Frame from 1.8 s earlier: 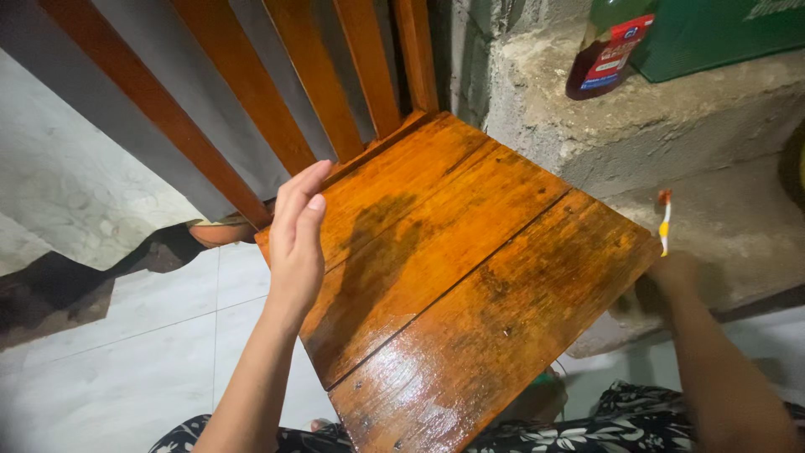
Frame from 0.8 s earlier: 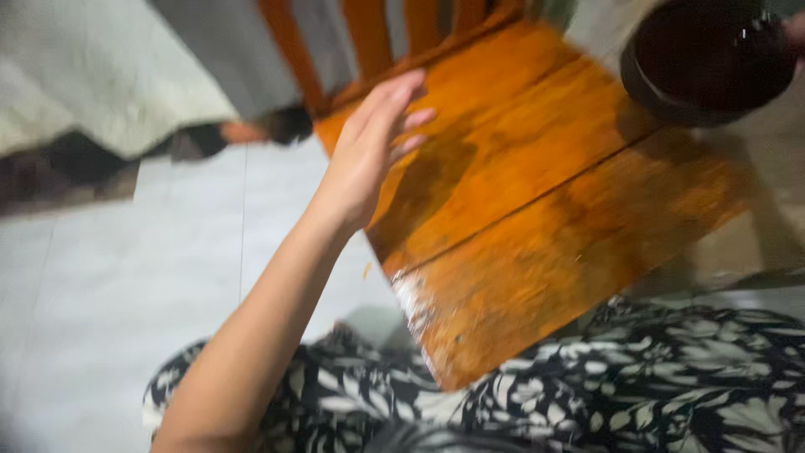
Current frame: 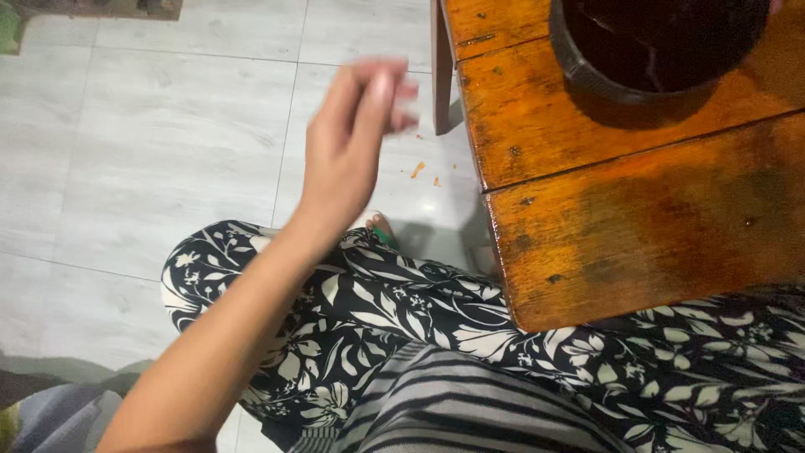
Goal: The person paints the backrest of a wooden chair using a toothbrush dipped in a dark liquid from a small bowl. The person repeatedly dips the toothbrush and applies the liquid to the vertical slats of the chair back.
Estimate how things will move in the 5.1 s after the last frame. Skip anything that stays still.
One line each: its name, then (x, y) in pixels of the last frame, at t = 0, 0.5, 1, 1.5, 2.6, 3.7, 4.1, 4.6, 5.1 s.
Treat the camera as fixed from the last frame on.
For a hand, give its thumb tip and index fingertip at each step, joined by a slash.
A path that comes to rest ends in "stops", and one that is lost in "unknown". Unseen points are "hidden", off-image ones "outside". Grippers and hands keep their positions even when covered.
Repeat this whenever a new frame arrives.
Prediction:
small black bowl: (657, 25) (576, 65) (565, 82) (559, 76) outside outside outside outside outside
wooden chair with slatted back: (629, 132) (629, 132) (629, 132) (629, 132) (631, 18) outside stops
left hand: (390, 84)/(410, 69) (467, 22)/(518, 16) (463, 41)/(501, 34) (465, 36)/(493, 18) (372, 41)/(401, 48) outside outside outside outside
right hand: (654, 27)/(667, 45) (608, 31)/(623, 42) (626, 35)/(636, 47) (652, 26)/(644, 39) (804, 7)/(771, 55) outside/(787, 12) outside outside/(715, 4) (756, 4)/(738, 46)

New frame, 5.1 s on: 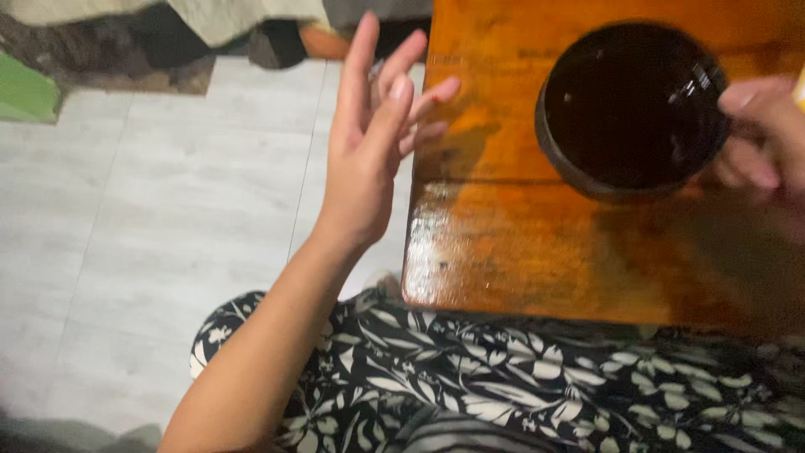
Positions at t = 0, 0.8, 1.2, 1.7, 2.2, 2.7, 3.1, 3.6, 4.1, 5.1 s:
yellow and white toothbrush: (800, 88) (788, 21) (782, 13) (783, 8) (773, 2) (699, 17) (609, 66) (610, 57) outside outside
small black bowl: (635, 111) (594, 115) (584, 114) (580, 113) (571, 99) (522, 73) (506, 43) (499, 39) outside outside
left hand: (395, 92)/(369, 24) (435, 95)/(393, 7) (473, 130)/(418, 18) (447, 103)/(401, 5) (498, 130)/(451, 43) (460, 102)/(409, 27) (444, 79)/(390, 2) (439, 69)/(388, 8) (403, 28)/outside (395, 23)/outside
right hand: (727, 102)/(716, 135) (697, 99)/(677, 106) (687, 99)/(669, 107) (686, 93)/(664, 110) (675, 87)/(655, 92) (716, 66)/(664, 69) (660, 93)/(653, 62) (664, 82)/(655, 56) outside unknown

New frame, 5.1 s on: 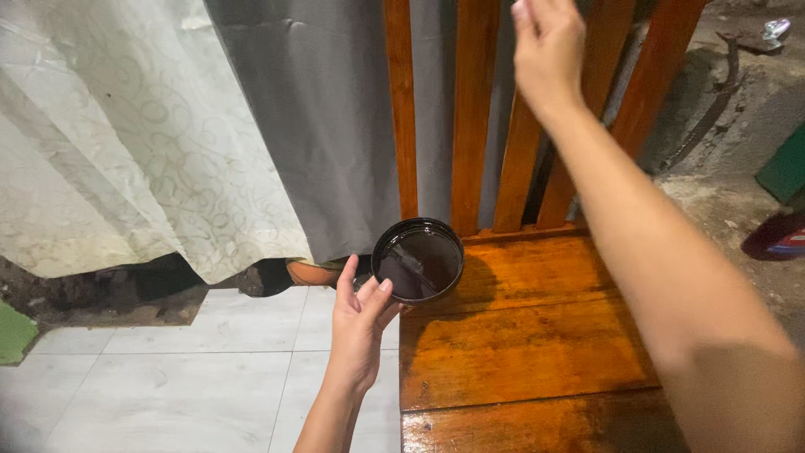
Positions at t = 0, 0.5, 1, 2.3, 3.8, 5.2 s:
yellow and white toothbrush: (521, 76) (522, 7) (478, 18) outside (476, 103) (480, 158)
small black bowl: (418, 260) (415, 258) (408, 252) (398, 167) (407, 177) (414, 181)
left hand: (385, 282)/(354, 259) (382, 281)/(350, 256) (379, 277)/(346, 256) (371, 189)/(333, 176) (383, 195)/(344, 183) (391, 199)/(352, 183)
right hand: (521, 4)/outside (519, 13)/(518, 0) (477, 30)/(477, 11) outside/(504, 18) (502, 113)/(503, 129) (511, 165)/(516, 179)

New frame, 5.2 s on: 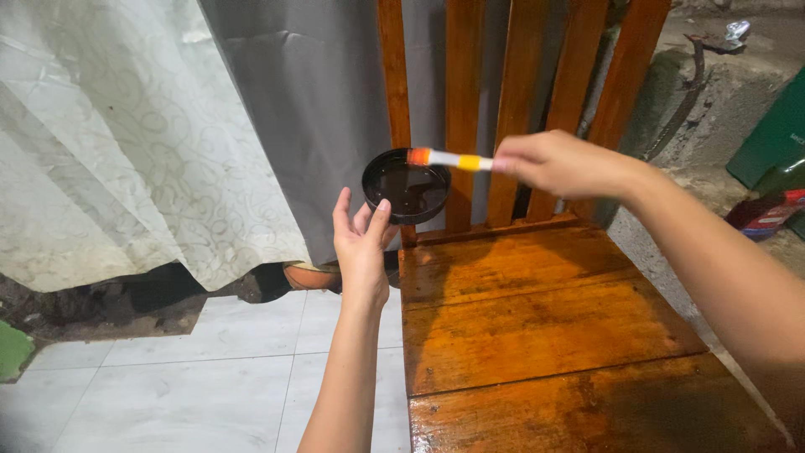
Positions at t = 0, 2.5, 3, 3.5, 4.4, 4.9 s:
yellow and white toothbrush: (469, 162) (530, 33) hidden hidden (488, 182) (485, 200)
small black bowl: (406, 186) (421, 197) (422, 195) stops
left hand: (384, 203)/(346, 189) (397, 211)/(362, 198) (398, 210)/(363, 196) (399, 209)/(364, 196) stops
right hand: (498, 168)/(504, 182) (552, 41)/(552, 33) (556, 6)/outside (560, 11)/(559, 2) (508, 185)/(507, 191) (499, 199)/(506, 203)

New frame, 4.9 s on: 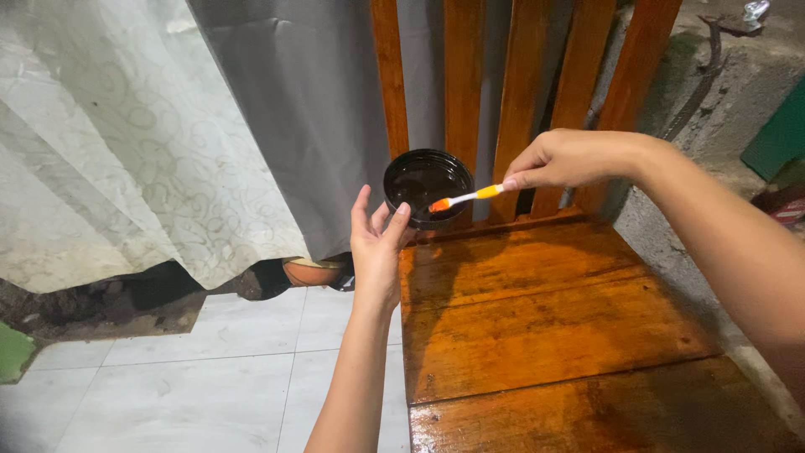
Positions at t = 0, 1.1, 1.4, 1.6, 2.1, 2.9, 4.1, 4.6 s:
yellow and white toothbrush: (488, 191) (520, 58) (529, 23) (522, 60) (514, 9) (529, 32) (511, 103) (504, 91)
right hand: (503, 190)/(510, 194) (546, 68)/(542, 63) (550, 34)/(547, 28) (541, 66)/(538, 60) (533, 17)/(535, 11) (550, 40)/(551, 36) (530, 106)/(525, 105) (522, 98)/(521, 95)

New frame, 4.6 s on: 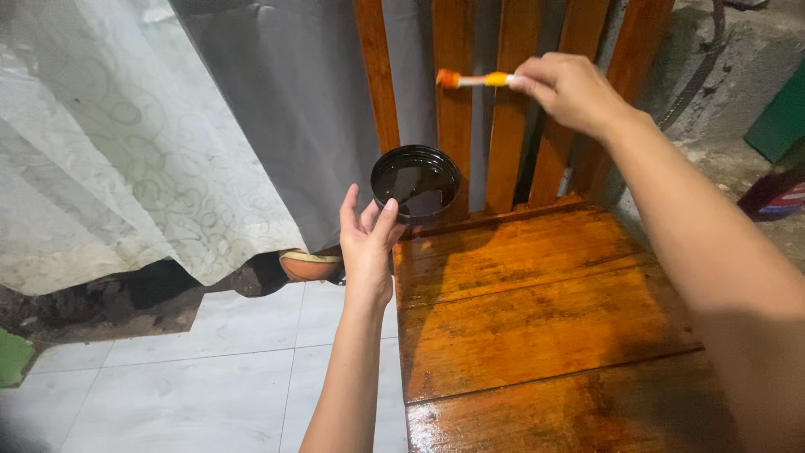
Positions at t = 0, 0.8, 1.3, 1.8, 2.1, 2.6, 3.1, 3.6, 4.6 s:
yellow and white toothbrush: (496, 79) (487, 103) (510, 76) (516, 88) (517, 76) (520, 91) (508, 118) (516, 99) (495, 108)
right hand: (513, 86)/(513, 82) (504, 111)/(505, 109) (531, 82)/(531, 79) (536, 99)/(532, 98) (536, 84)/(536, 82) (539, 99)/(538, 95) (526, 122)/(527, 119) (535, 106)/(536, 105) (513, 115)/(515, 112)

